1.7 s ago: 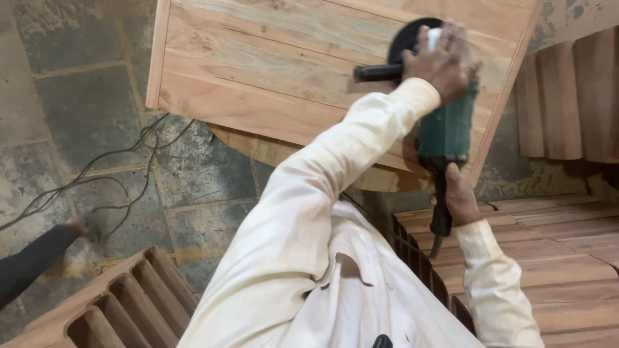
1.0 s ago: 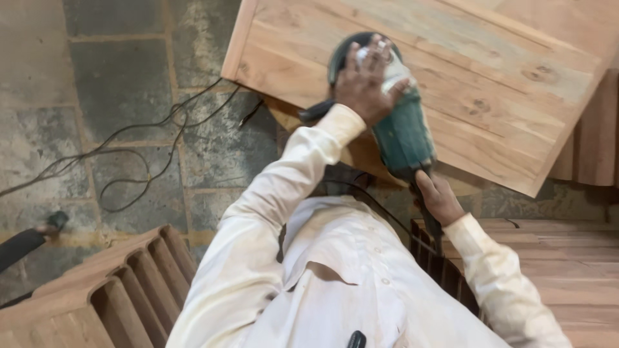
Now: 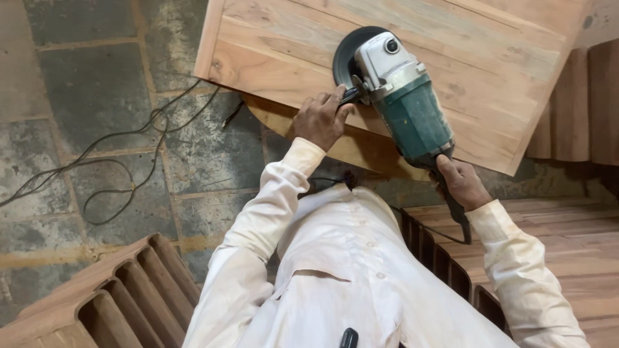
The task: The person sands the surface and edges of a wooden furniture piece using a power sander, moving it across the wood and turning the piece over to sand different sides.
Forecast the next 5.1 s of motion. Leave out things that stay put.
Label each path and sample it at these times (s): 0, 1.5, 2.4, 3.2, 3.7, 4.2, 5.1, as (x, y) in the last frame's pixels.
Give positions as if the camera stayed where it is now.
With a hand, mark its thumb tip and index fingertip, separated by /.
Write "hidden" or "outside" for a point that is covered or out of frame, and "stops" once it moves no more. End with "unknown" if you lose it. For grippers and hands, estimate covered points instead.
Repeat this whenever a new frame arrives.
large teal disc sander with side handle: (406, 106) (268, 98) (474, 108) (426, 135) (266, 24) (400, 33) (447, 50)
left hand: (350, 107)/(340, 87) (217, 118)/(204, 105) (431, 86)/(424, 68) (400, 114)/(396, 80) outside outside (469, 23)/outside
right hand: (440, 158)/(432, 175) (319, 133)/(331, 150) (493, 161)/(463, 176) (425, 189)/(405, 201) (291, 82)/(294, 106) (396, 86)/(378, 107) (418, 96)/(393, 110)

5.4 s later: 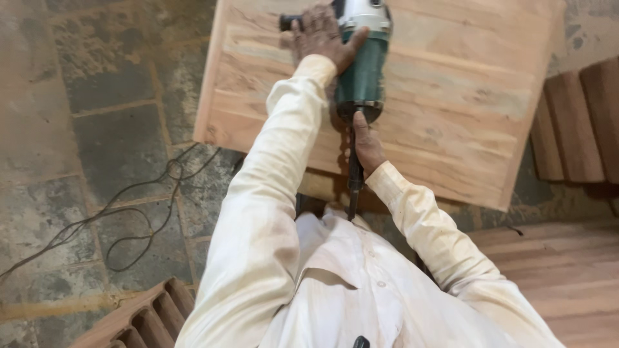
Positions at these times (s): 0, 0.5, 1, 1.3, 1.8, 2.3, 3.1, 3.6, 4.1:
large teal disc sander with side handle: (363, 60) (275, 29) (467, 59) (577, 119) (600, 197) (439, 137) (293, 143) (432, 274) (497, 296)
left hand: (364, 32)/(326, 3) (261, 5)/outside (455, 30)/outside (566, 92)/(541, 49) (585, 177)/(560, 130) (421, 114)/(377, 77) (287, 123)/(242, 97) (392, 250)/(362, 221) (416, 231)/(415, 216)
right hand: (360, 114)/(351, 136) (298, 81)/(301, 105) (444, 111)/(421, 129) (527, 160)/(491, 167) (537, 233)/(497, 229) (419, 185)/(403, 199) (335, 180)/(334, 196) (412, 297)/(398, 303) (431, 305)/(404, 305)

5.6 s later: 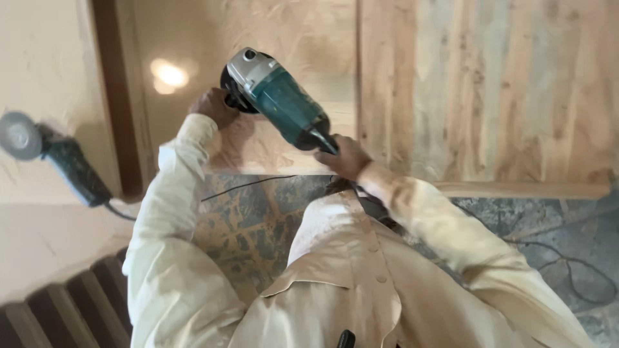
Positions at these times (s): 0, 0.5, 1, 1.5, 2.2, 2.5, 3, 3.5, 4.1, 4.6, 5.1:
large teal disc sander with side handle: (279, 99) (246, 79) (332, 64) (332, 64) (332, 64) (332, 64) (332, 64) (332, 64) hidden hidden hidden
small teal disc sander: (60, 157) (60, 157) (46, 69) (310, 100) (595, 226) (541, 201) (515, 160) (567, 141) (530, 178) (474, 301) (526, 307)
left hand: (235, 109)/(229, 100) (180, 90)/(158, 66) (87, 102)/(50, 102) (298, 143)/(296, 138) (525, 262)/(533, 211) (506, 221)/(499, 184) (493, 179)/(462, 154) (539, 152)/(497, 151) (523, 184)/(488, 186) (480, 282)/(462, 285) (534, 293)/(524, 300)
right hand: (317, 156)/(324, 151) (286, 137)/(297, 117) (359, 119)/(369, 104) (388, 121)/(393, 112) (564, 226)/(607, 224) (509, 211)/(558, 199) (514, 188)/(534, 178) (591, 167)/(576, 160) (611, 138)/(582, 121) (592, 132)/(563, 110) (599, 76)/(585, 25)

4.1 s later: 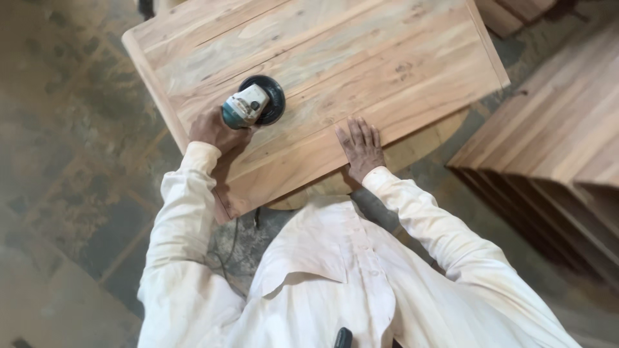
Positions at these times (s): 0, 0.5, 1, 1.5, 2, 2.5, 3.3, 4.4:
small teal disc sander: (242, 108) (150, 216) (224, 272) (276, 175) (212, 185) (260, 168) (388, 116) (230, 194)
left hand: (254, 130)/(234, 121) (178, 210)/(164, 207) (240, 262)/(234, 267) (290, 184)/(279, 180) (235, 185)/(212, 190) (276, 170)/(253, 170) (397, 129)/(385, 125) (246, 187)/(232, 192)
right hand: (353, 160)/(340, 129) (349, 150)/(341, 118) (372, 107)/(386, 61) (378, 103)/(400, 55) (376, 110)/(392, 59) (376, 112)/(370, 55) (383, 100)/(380, 45) (383, 116)/(385, 52)

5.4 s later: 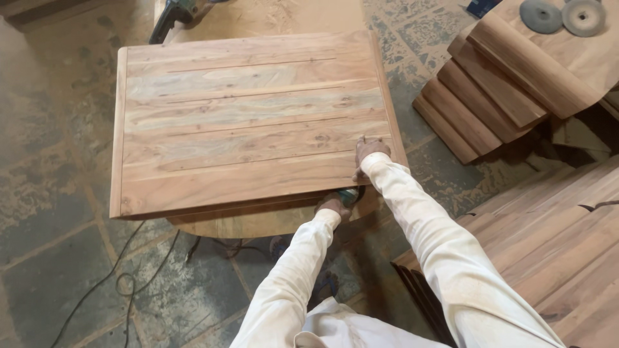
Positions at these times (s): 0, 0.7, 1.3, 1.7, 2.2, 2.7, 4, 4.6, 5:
small teal disc sander: (346, 197) (235, 219) (240, 226) (301, 223) (189, 281) outside (231, 203) (294, 181) (274, 139)
hollow wooden furniture piece with planked top: (253, 121) (253, 121) (253, 121) (253, 121) (253, 121) (253, 121) (369, 199) (384, 221) (365, 218)
left hand: (347, 211)/(338, 206) (247, 209)/(236, 208) (255, 224)/(246, 221) (304, 241)/(292, 231) (202, 298)/(175, 296) outside (230, 224)/(217, 192) (292, 194)/(291, 168) (277, 155)/(266, 130)
right hand: (354, 181)/(364, 132) (358, 186)/(365, 141) (362, 193)/(369, 150) (361, 204)/(365, 181) (353, 210)/(359, 202) (254, 245)/(253, 253) (392, 271)/(432, 286) (391, 305)/(427, 336) (379, 312)/(416, 344)

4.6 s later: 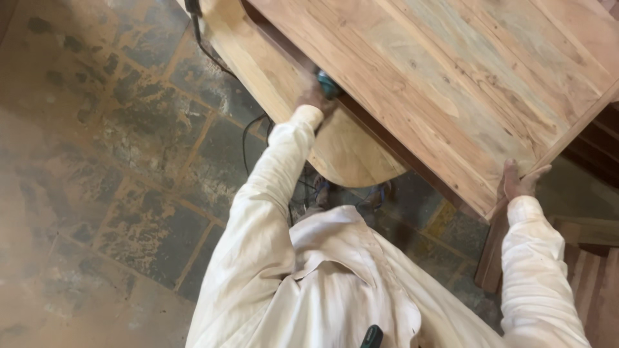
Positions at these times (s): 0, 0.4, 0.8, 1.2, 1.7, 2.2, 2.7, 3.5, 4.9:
small teal disc sander: (327, 85) (272, 51) (312, 101) (368, 130) (420, 153) (347, 91) (274, 50) (422, 153) (222, 203)
hollow wooden furniture piece with planked top: (464, 68) (434, 75) (420, 68) (413, 61) (413, 66) (452, 95) (444, 102) (421, 100) (368, 73)
left hand: (334, 102)/(313, 73) (289, 68)/(257, 47) (331, 103)/(303, 78) (382, 139)/(365, 125) (411, 165)/(408, 139) (349, 112)/(337, 80) (281, 71)/(254, 45) (414, 165)/(411, 132) (235, 220)/(208, 206)
right hand: (505, 150)/(559, 156) (492, 161)/(546, 167) (485, 150)/(541, 152) (477, 134)/(540, 129) (482, 132)/(534, 127) (490, 147)/(543, 149) (485, 148)/(535, 153) (488, 145)/(531, 143) (486, 135)/(501, 118)

